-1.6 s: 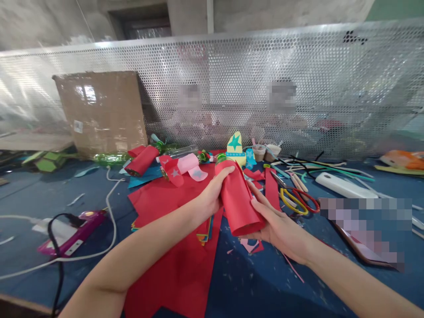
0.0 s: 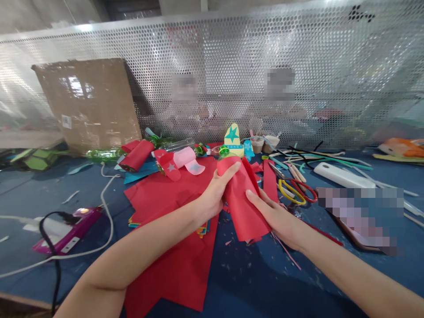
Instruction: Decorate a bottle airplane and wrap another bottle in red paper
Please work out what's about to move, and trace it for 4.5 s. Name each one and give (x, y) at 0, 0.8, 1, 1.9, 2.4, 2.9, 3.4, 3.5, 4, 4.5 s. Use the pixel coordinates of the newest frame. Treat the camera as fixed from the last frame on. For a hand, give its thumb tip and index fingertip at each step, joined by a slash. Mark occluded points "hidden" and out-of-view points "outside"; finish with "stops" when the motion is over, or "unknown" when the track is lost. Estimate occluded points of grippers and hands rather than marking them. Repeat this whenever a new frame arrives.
green plastic bottle: (238, 193) (236, 191) (233, 186) (243, 184) (241, 184) (240, 184) (241, 182) (241, 182) (238, 175) (235, 179)
red wrapping paper sheet: (242, 200) (240, 198) (236, 192) (247, 189) (247, 188) (246, 189) (245, 186) (245, 185) (243, 178) (238, 183)
left hand: (242, 163)/(236, 167) (239, 160)/(235, 162) (232, 156)/(231, 159) (234, 158)/(220, 147) (228, 158)/(215, 154) (227, 160)/(214, 153) (222, 148)/(213, 146) (217, 145)/(211, 144) (220, 150)/(214, 145) (223, 152)/(223, 154)
right hand: (245, 188)/(240, 183) (242, 195)/(247, 176) (246, 192)/(247, 171) (252, 192)/(247, 169) (257, 185)/(250, 168) (255, 188)/(242, 174) (257, 188)/(243, 177) (256, 189)/(242, 177) (274, 169)/(257, 161) (262, 179)/(250, 171)

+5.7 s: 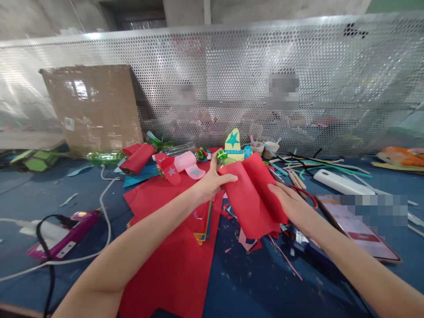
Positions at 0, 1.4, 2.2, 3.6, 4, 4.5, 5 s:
green plastic bottle: (241, 193) (222, 239) (223, 239) (267, 226) (257, 219) (256, 218) (262, 213)
red wrapping paper sheet: (252, 196) (224, 269) (223, 270) (229, 247) (221, 245) (224, 243) (239, 233)
left hand: (237, 177)/(222, 150) (236, 220)/(258, 192) (249, 218)/(260, 196) (241, 181)/(248, 177) (236, 186)/(242, 177) (237, 187)/(240, 175) (232, 198)/(241, 177)
right hand: (269, 184)/(256, 178) (244, 235)/(231, 219) (239, 242)/(227, 216) unknown

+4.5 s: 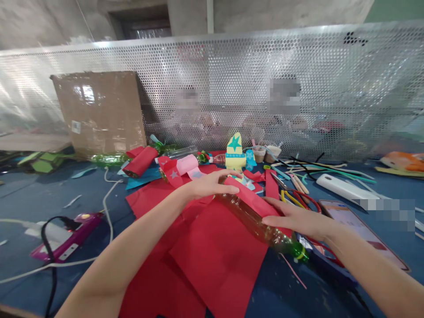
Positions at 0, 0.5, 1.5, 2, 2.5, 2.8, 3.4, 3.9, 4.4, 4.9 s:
green plastic bottle: (258, 223) (265, 218) (259, 208) (260, 203) (255, 199) (254, 198) (246, 215) (246, 219) (243, 182) (250, 185)
red wrapping paper sheet: (227, 247) (242, 238) (242, 231) (242, 225) (241, 216) (245, 210) (240, 226) (241, 231) (247, 192) (255, 196)
left hand: (239, 191)/(243, 179) (235, 202)/(243, 181) (226, 205)/(237, 185) (229, 198)/(237, 178) (224, 199)/(234, 173) (225, 180)/(233, 176) (229, 192)/(231, 206) (244, 232)/(257, 215) (245, 194)/(244, 180) (254, 202)/(246, 174)
right hand: (260, 216)/(254, 200) (261, 219)/(260, 197) (260, 221)/(255, 192) (264, 217)/(257, 188) (261, 212)/(254, 184) (262, 207)/(252, 182) (264, 214)/(238, 209) (265, 213)/(243, 205) (280, 180)/(265, 183) (271, 194)/(269, 205)

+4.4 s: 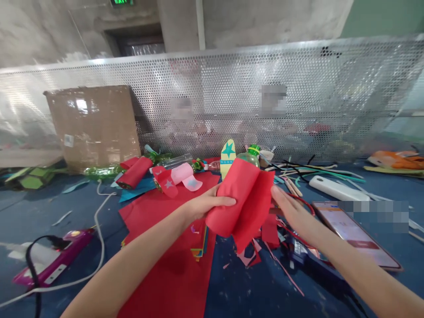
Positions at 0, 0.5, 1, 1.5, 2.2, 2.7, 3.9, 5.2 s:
green plastic bottle: (236, 189) (243, 192) (240, 193) (235, 186) (238, 177) (255, 188) (263, 189) (253, 192)
red wrapping paper sheet: (240, 200) (248, 203) (244, 202) (241, 198) (243, 192) (243, 197) (259, 191) (251, 198)
left hand: (237, 202)/(237, 187) (247, 209)/(240, 181) (248, 201)/(236, 182) (245, 200)/(229, 180) (245, 202)/(229, 176) (245, 209)/(236, 178) (246, 220)/(241, 178) (254, 218)/(255, 208)
right hand: (270, 186)/(257, 189) (262, 200)/(262, 212) (260, 210)/(253, 189) (259, 219)/(250, 192) (261, 214)/(247, 203) (243, 221)/(245, 192) (261, 189)/(257, 186) (261, 188)/(250, 192)

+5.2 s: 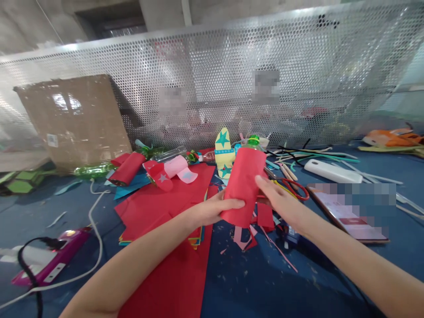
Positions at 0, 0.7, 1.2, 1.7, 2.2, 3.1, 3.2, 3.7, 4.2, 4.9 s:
green plastic bottle: (245, 180) (253, 183) (235, 206) (235, 207) (237, 206) (237, 206) (236, 205) (236, 205) (232, 201) (232, 201)
red wrapping paper sheet: (244, 186) (253, 183) (238, 205) (238, 206) (240, 206) (240, 205) (240, 205) (241, 204) (238, 199) (238, 199)
red paper strip: (314, 232) (314, 232) (314, 232) (314, 232) (314, 232) (314, 232) (314, 232) (314, 232) (314, 232) (301, 229)
left hand: (247, 205)/(249, 196) (238, 193)/(223, 146) (232, 209)/(234, 189) (228, 203)/(232, 192) (226, 200)/(237, 193) (224, 198)/(234, 193) (225, 198)/(234, 193) (225, 197)/(233, 194) (223, 194)/(231, 191) (224, 193)/(230, 191)
right hand: (253, 176)/(242, 180) (266, 187)/(247, 169) (243, 210)/(240, 188) (247, 199)/(243, 190) (246, 197)/(239, 194) (254, 191)/(245, 191) (255, 191)/(244, 191) (258, 187)/(249, 185) (300, 241)/(300, 213) (303, 228)/(296, 227)

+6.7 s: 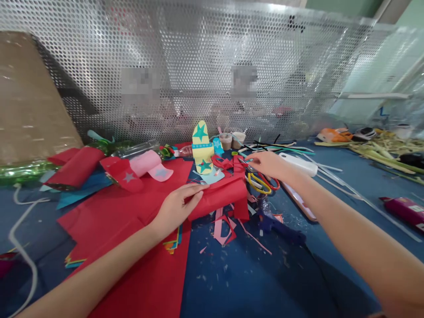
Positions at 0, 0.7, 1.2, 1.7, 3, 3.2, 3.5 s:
blue hot glue gun: (280, 228) (270, 222) (261, 217) (231, 210) (219, 213) (225, 212) (234, 207)
red paper strip: (237, 164) (225, 166) stops
left hand: (201, 192)/(209, 188) (202, 194)/(210, 189) (205, 198)/(211, 188) (214, 210)/(212, 192) (211, 212)/(212, 192) (214, 210)/(213, 192) (215, 210)/(212, 191)

